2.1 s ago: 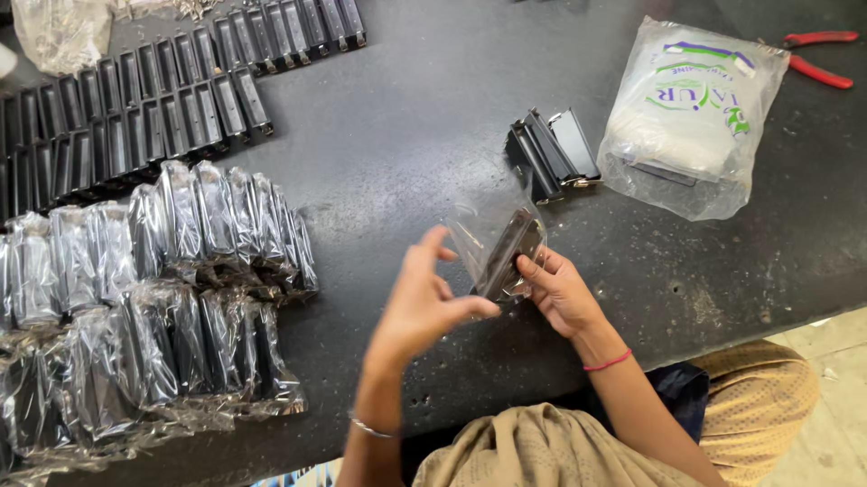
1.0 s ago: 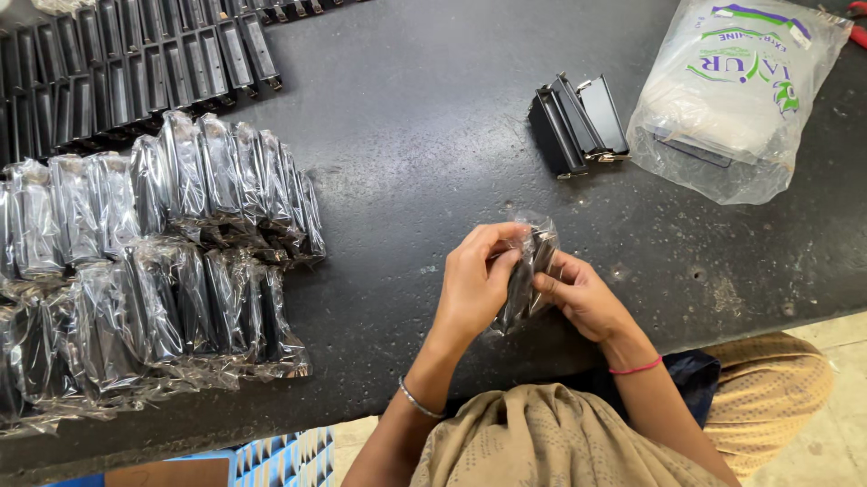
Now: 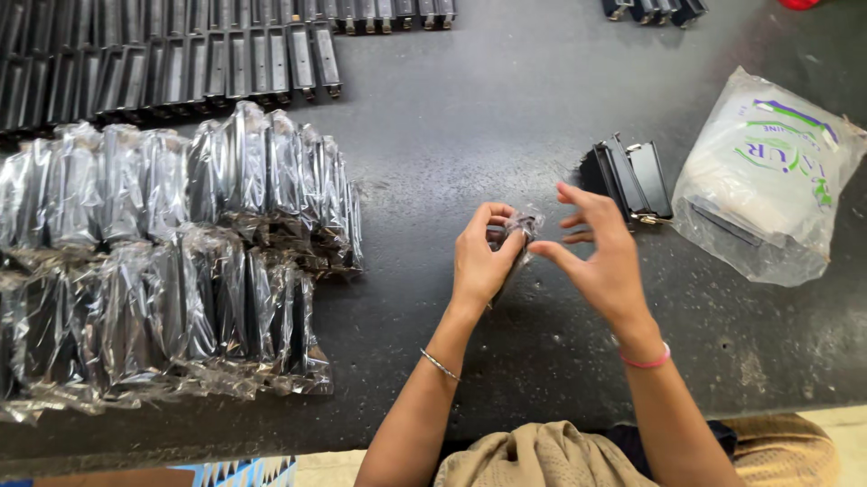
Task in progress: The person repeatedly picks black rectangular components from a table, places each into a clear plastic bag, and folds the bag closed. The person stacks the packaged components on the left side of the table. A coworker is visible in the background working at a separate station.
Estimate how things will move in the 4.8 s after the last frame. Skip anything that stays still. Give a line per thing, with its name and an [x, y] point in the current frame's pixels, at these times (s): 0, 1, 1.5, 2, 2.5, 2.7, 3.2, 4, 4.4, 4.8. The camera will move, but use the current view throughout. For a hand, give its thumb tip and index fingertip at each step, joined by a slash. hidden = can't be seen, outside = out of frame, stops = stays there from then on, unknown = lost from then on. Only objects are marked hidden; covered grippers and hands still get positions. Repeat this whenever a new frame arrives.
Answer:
black component in clear plastic bag: [511, 250] [536, 248] [537, 251] [538, 248] [541, 254] [539, 252] [544, 247] [313, 331] [327, 329] [319, 328]
left hand: [524, 228]/[511, 214] [539, 244]/[537, 226] [533, 248]/[546, 225] [538, 244]/[543, 228] [532, 249]/[541, 229] [536, 246]/[542, 224] [539, 242]/[533, 217] [336, 277]/[326, 256] [382, 305]/[358, 265] [356, 287]/[363, 284]
right hand: [541, 249]/[564, 195] [558, 233]/[549, 210] [558, 221]/[549, 219] [557, 251]/[545, 227] [553, 234]/[548, 224] [556, 234]/[547, 225] [547, 258]/[551, 219] [552, 277]/[543, 264] [551, 286]/[542, 277] [552, 285]/[543, 277]

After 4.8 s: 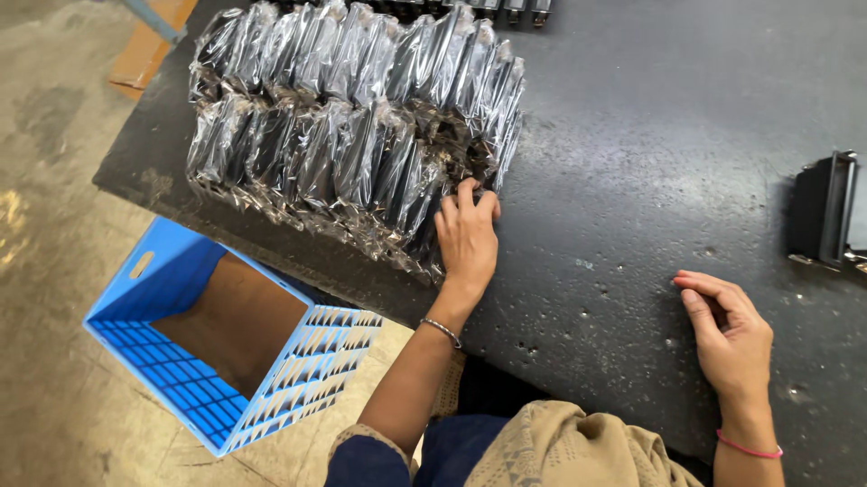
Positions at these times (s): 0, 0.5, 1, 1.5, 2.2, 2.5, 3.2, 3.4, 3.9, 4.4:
black rectangular component: [821, 210] [821, 210] [821, 210] [808, 186] [792, 189] [774, 179] [798, 195] stops
black rectangular component: [859, 210] [859, 210] [859, 210] [862, 189] [844, 202] stops
left hand: [485, 212]/[492, 212] [472, 201]/[477, 197] [625, 224]/[624, 200] [834, 281]/outside [780, 245]/[805, 228] [755, 237]/[785, 228] [780, 262]/[805, 227] [786, 274]/[811, 230] [792, 270]/[809, 227] outside
right hand: [689, 291]/[682, 279] [679, 296]/[675, 285] [680, 294]/[676, 281] [861, 264]/outside [846, 259]/outside [839, 264]/[864, 253] outside outside outside outside

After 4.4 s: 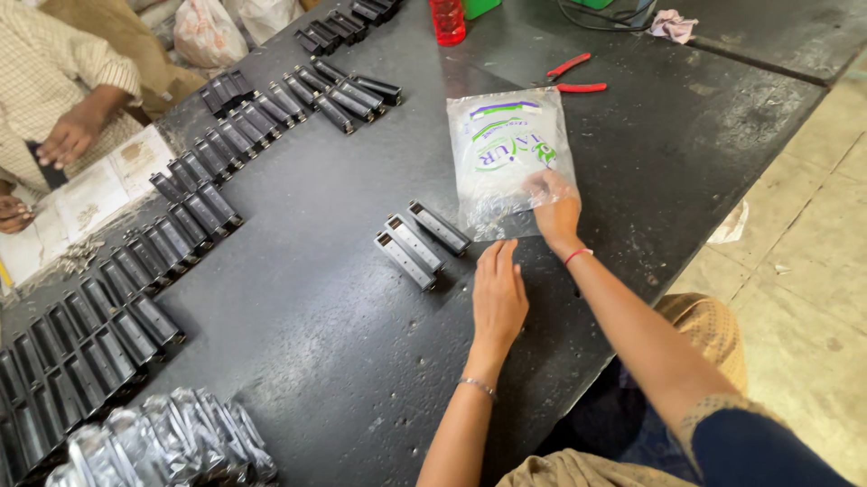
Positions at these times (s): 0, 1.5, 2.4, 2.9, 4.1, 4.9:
small clear plastic bag: [539, 196] [595, 287] [438, 364] [425, 385] [445, 377] [443, 383]
left hand: [517, 267]/[511, 242] [524, 312]/[477, 254] [375, 327]/[370, 319] [380, 326]/[377, 324] [389, 323]/[398, 332] [404, 318]/[414, 336]
right hand: [527, 185]/[531, 183] [586, 250]/[580, 258] [478, 280]/[487, 253] [417, 315]/[416, 309] [422, 301]/[429, 307] [419, 314]/[432, 323]

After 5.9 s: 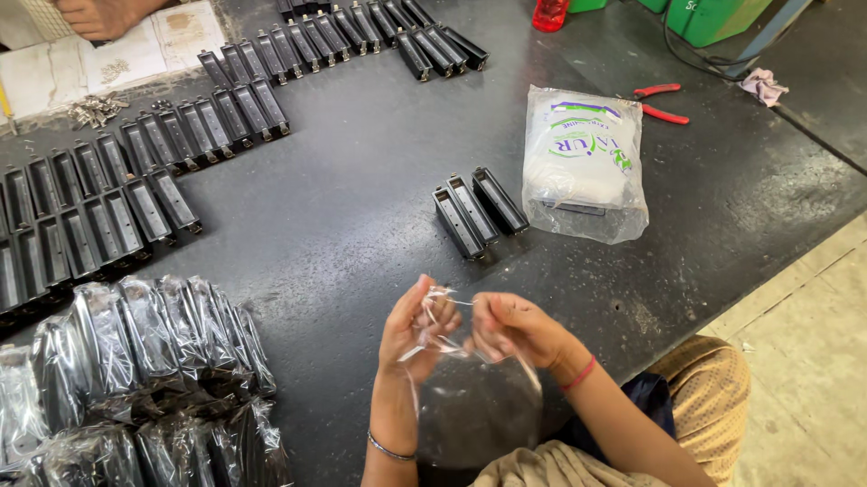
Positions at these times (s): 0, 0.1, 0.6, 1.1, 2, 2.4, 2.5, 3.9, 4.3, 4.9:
black rectangular component: [458, 223] [458, 223] [458, 223] [458, 223] [458, 223] [458, 223] [458, 223] [458, 223] [460, 236] [470, 317]
small clear plastic bag: [471, 379] [440, 386] [468, 355] [523, 267] [466, 308] [441, 307] [433, 300] [373, 287] [376, 293] [378, 299]
left hand: [419, 277]/[423, 307] [405, 273]/[410, 301] [503, 317]/[512, 322] [508, 315]/[510, 321] [400, 289]/[398, 292] [406, 287]/[400, 288] [381, 281]/[379, 283] [412, 289]/[403, 257] [414, 277]/[405, 258] [430, 279]/[423, 261]
right hand: [501, 295]/[488, 328] [489, 315]/[471, 342] [474, 364]/[450, 339] [484, 257]/[502, 216] [439, 300]/[431, 270] [432, 308]/[416, 274] [427, 325]/[413, 280] [442, 295]/[430, 268] [468, 272]/[480, 265] [498, 319]/[504, 325]

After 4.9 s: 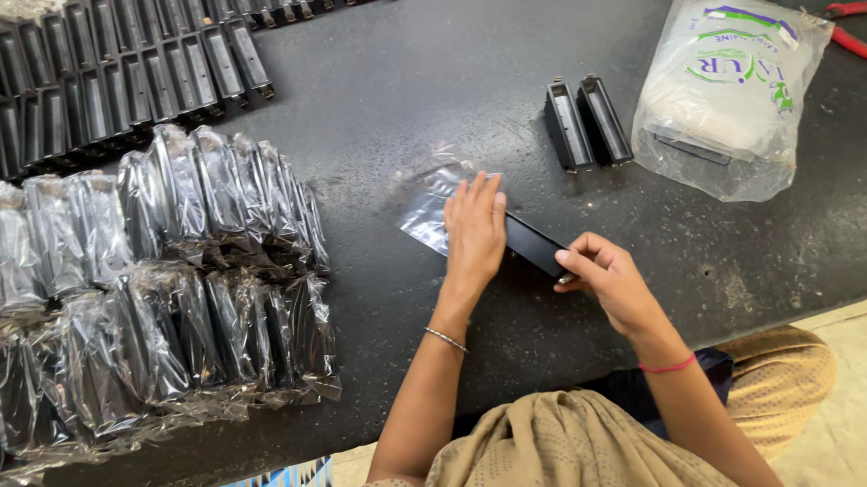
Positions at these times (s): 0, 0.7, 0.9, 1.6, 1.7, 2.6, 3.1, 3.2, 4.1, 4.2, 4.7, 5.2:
black rectangular component: [534, 246] [495, 200] [497, 201] [502, 219] [503, 229] [488, 252] [508, 250] [512, 241] [514, 252] [519, 254] [516, 256] [499, 244]
small clear plastic bag: [440, 206] [488, 196] [491, 198] [523, 225] [516, 224] [491, 254] [509, 245] [511, 234] [513, 243] [517, 245] [513, 250] [499, 240]
left hand: [500, 197]/[496, 176] [563, 221]/[556, 194] [566, 219]/[561, 188] [496, 203]/[513, 202] [497, 196]/[501, 201] [515, 214]/[488, 203] [518, 198]/[510, 201] [508, 184]/[503, 188] [515, 213]/[503, 206] [518, 213]/[504, 204] [512, 227]/[513, 211] [514, 212]/[510, 186]
right hand: [564, 254]/[568, 262] [548, 227]/[531, 220] [540, 235]/[528, 226] [573, 251]/[567, 241] [574, 251]/[566, 241] [574, 251]/[566, 241] [538, 248]/[535, 220] [529, 238]/[522, 219] [530, 249]/[521, 231] [530, 247]/[521, 231] [525, 247]/[515, 225] [517, 231]/[509, 209]

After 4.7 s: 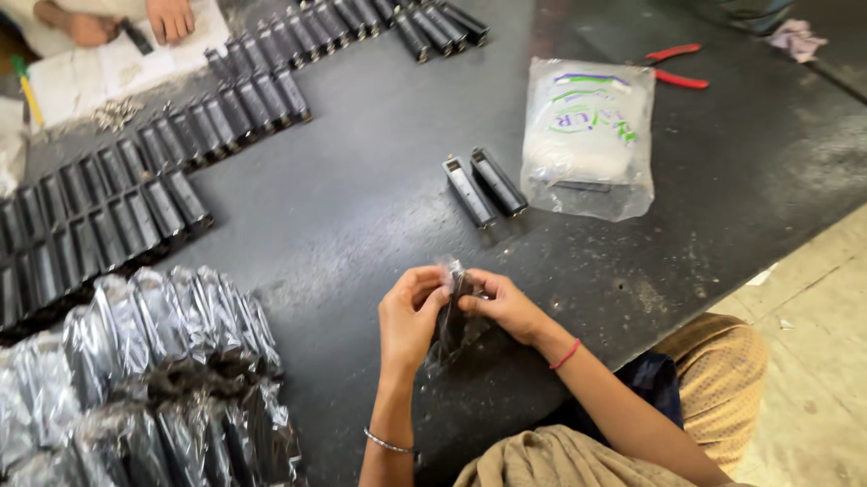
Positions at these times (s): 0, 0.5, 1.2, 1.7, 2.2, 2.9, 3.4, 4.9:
black rectangular component: [452, 314] [438, 306] [436, 276] [443, 277] [446, 276] [437, 276] [438, 279] [451, 270]
small clear plastic bag: [451, 308] [438, 302] [441, 271] [446, 270] [449, 272] [439, 270] [440, 275] [450, 268]
left hand: [443, 289]/[440, 274] [444, 274]/[436, 252] [440, 273]/[423, 255] [445, 279]/[437, 255] [441, 278]/[439, 258] [438, 274]/[430, 255] [444, 276]/[427, 256] [446, 283]/[422, 262]
right hand: [462, 303]/[450, 285] [451, 290]/[440, 272] [456, 257]/[442, 239] [456, 248]/[445, 234] [454, 244]/[453, 247] [441, 289]/[441, 253] [449, 258]/[445, 257] [457, 265]/[459, 256]

